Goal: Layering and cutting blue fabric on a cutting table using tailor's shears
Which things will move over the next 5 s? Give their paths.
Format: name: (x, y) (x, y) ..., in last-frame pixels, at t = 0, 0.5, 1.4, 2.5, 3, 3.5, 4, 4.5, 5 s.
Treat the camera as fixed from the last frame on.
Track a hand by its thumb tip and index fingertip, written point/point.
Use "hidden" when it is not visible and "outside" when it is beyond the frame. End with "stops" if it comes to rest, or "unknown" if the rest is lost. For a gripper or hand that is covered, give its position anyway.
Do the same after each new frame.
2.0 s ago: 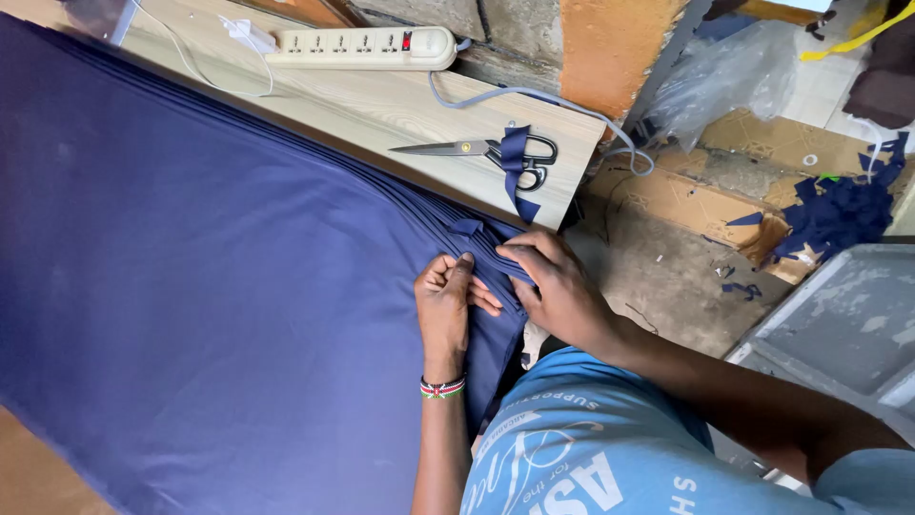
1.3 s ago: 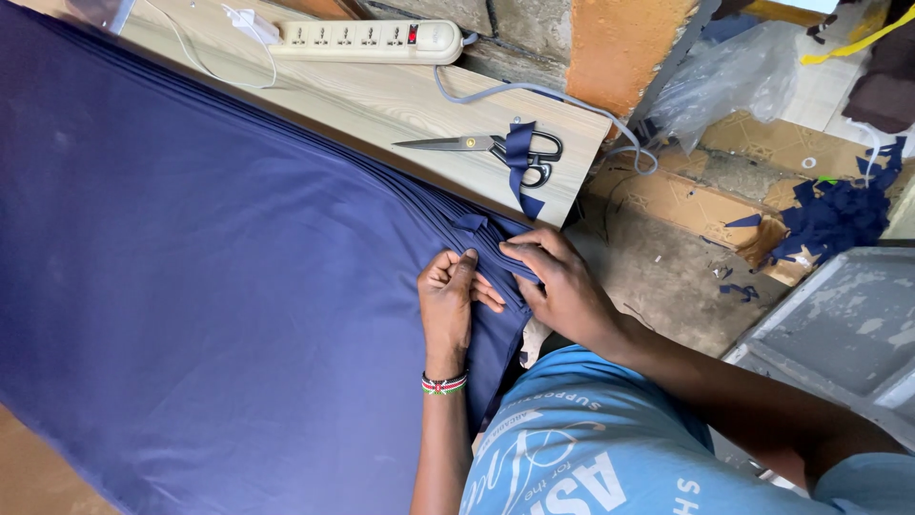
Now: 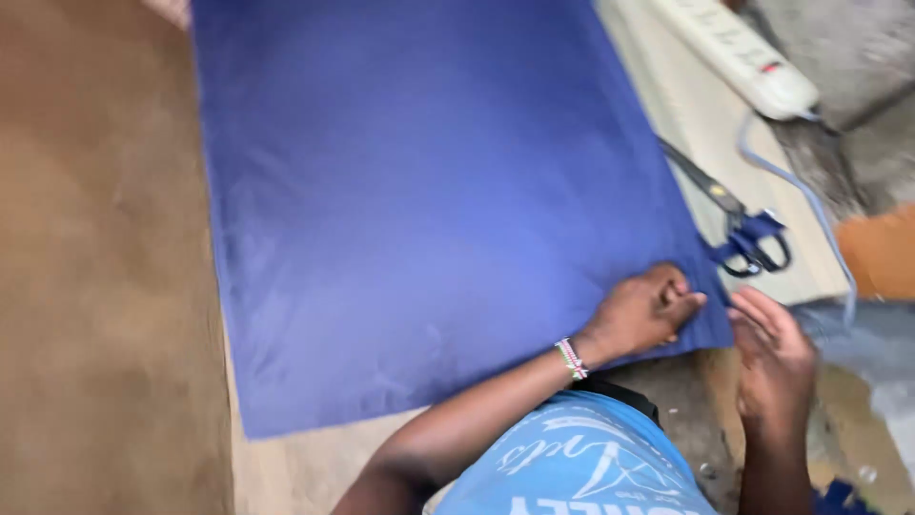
blue fabric sheet: (429, 186) (427, 219) (423, 274) (386, 245) (404, 180) (416, 168) (384, 191) (318, 210) (302, 259)
left hand: (704, 299)/(685, 301) (426, 330)/(426, 315) (233, 464)/(239, 457) (279, 341)/(257, 310) (279, 342)/(257, 309) (280, 349)/(257, 317) (281, 340)/(257, 309) (273, 345)/(249, 315) (259, 395)/(253, 368)

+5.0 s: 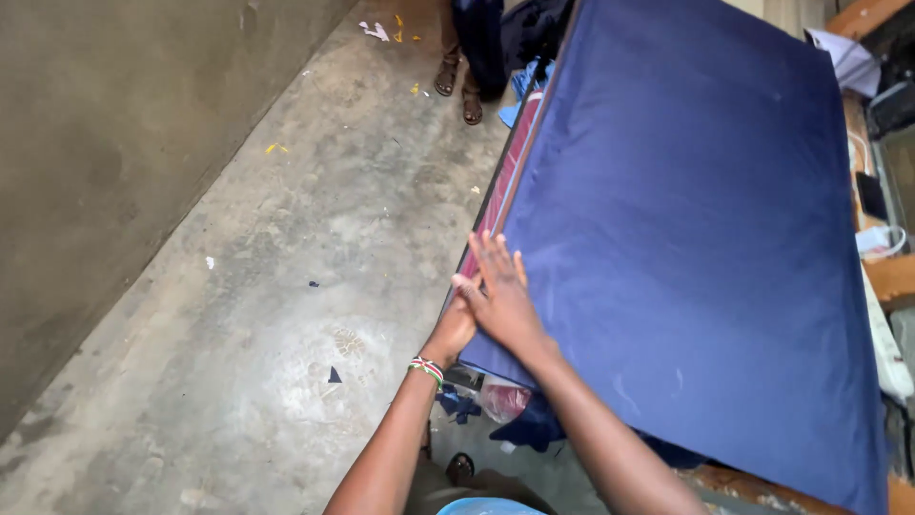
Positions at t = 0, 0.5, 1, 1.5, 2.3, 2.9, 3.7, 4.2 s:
blue fabric sheet: (686, 229) (684, 302) stops
blue fabric sheet: (480, 43) (480, 43) (286, 106) (309, 424) (309, 330) (311, 326) (384, 330) (391, 277)
left hand: (490, 290)/(494, 263) (407, 375)/(418, 362) (187, 220)/(227, 195) (238, 472)/(247, 464) (193, 452)/(201, 473) (6, 358)/(50, 340) (303, 427)/(318, 414) (278, 390)/(284, 402)
right hand: (459, 277)/(472, 235) (476, 401)/(479, 357) (644, 291)/(596, 231) (362, 375)/(368, 365) outside/(344, 500) outside outside (346, 480)/(353, 481)

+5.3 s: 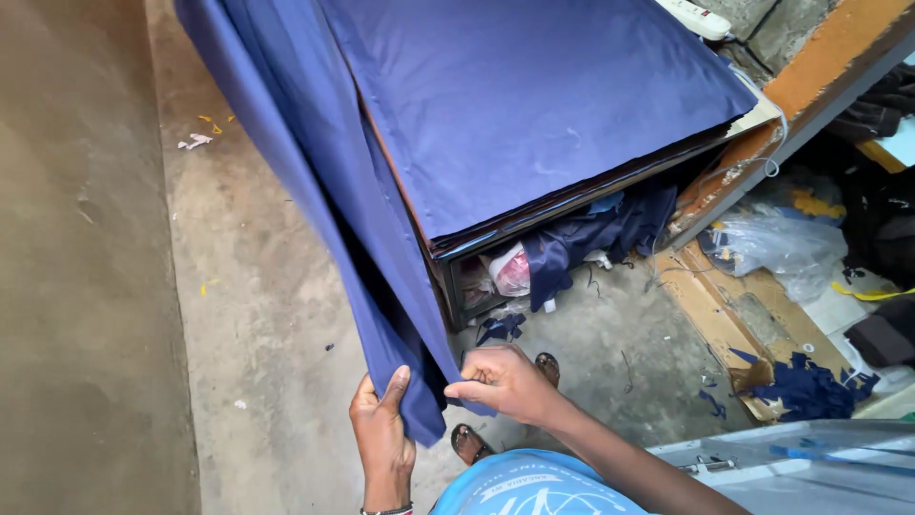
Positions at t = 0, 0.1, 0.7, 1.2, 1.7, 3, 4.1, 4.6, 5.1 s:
blue fabric sheet: (336, 172) (331, 169) (322, 226) (324, 216) (312, 214) (340, 261) (63, 294) (111, 231) (279, 166)
left hand: (404, 367)/(399, 366) (409, 366)/(408, 379) (403, 349)/(406, 362) (391, 357)/(396, 360) (407, 363)/(417, 366) (402, 376)/(412, 369) unknown
right hand: (445, 389)/(476, 391) (424, 394)/(448, 395) (426, 390)/(434, 388) (435, 378)/(433, 379) (427, 366)/(426, 366) (423, 389)/(422, 396) (379, 316)/(380, 329) (441, 365)/(444, 365) (580, 257)/(582, 252)

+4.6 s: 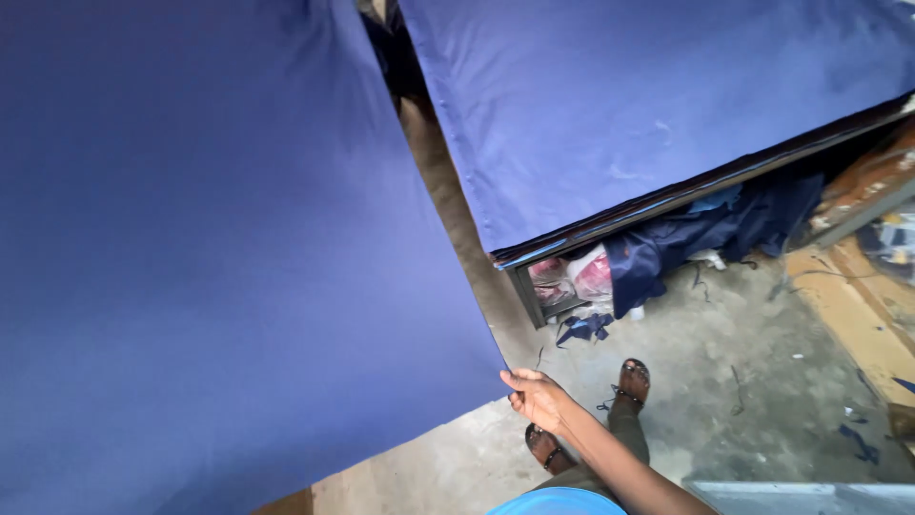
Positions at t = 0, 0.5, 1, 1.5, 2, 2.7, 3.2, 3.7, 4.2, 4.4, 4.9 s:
blue fabric sheet: (214, 243) (345, 179) (570, 67) (621, 23) (616, 45) (668, 90) (664, 89) (641, 92) (677, 14) (668, 6) outside
right hand: (503, 375)/(507, 375) (659, 278)/(662, 271) outside outside (914, 59)/outside (903, 76)/(906, 71) outside outside outside (855, 45)/(864, 33) outside

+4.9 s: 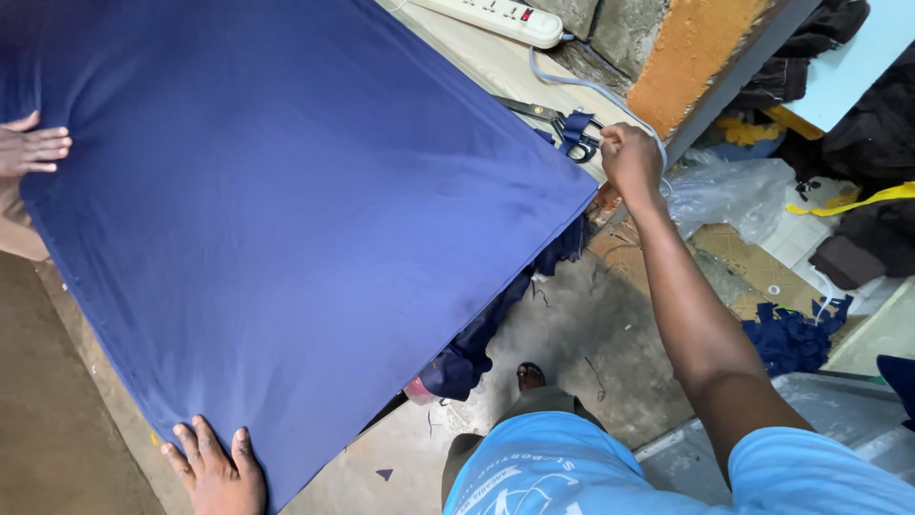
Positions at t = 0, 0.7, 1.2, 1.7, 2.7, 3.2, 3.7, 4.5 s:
black-handled tailor's shears: (549, 116) (532, 117) (553, 128) (620, 212) (379, 436) (347, 425) (352, 417) (362, 397)
left hand: (241, 433)/(194, 420) (238, 436)/(192, 423) (240, 435)/(196, 421) (242, 439)/(200, 424) (374, 386)/(394, 348) (344, 365)/(372, 353) stops
right hand: (605, 143)/(600, 135) (544, 131)/(535, 109) (591, 156)/(589, 144) (616, 206)/(618, 217) (357, 440)/(358, 455) (326, 412)/(330, 438) (340, 413)/(338, 429) (358, 392)/(356, 414)

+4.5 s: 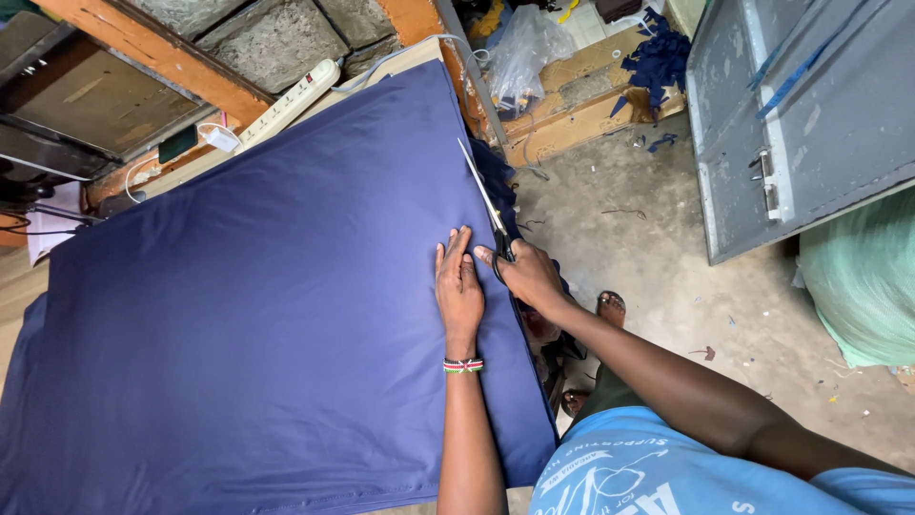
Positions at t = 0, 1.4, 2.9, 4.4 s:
black-handled tailor's shears: (495, 219) (485, 188) (475, 156) (468, 132)
right hand: (496, 250)/(514, 267) (481, 216)/(497, 235) (461, 181)/(480, 197) (464, 154)/(472, 165)

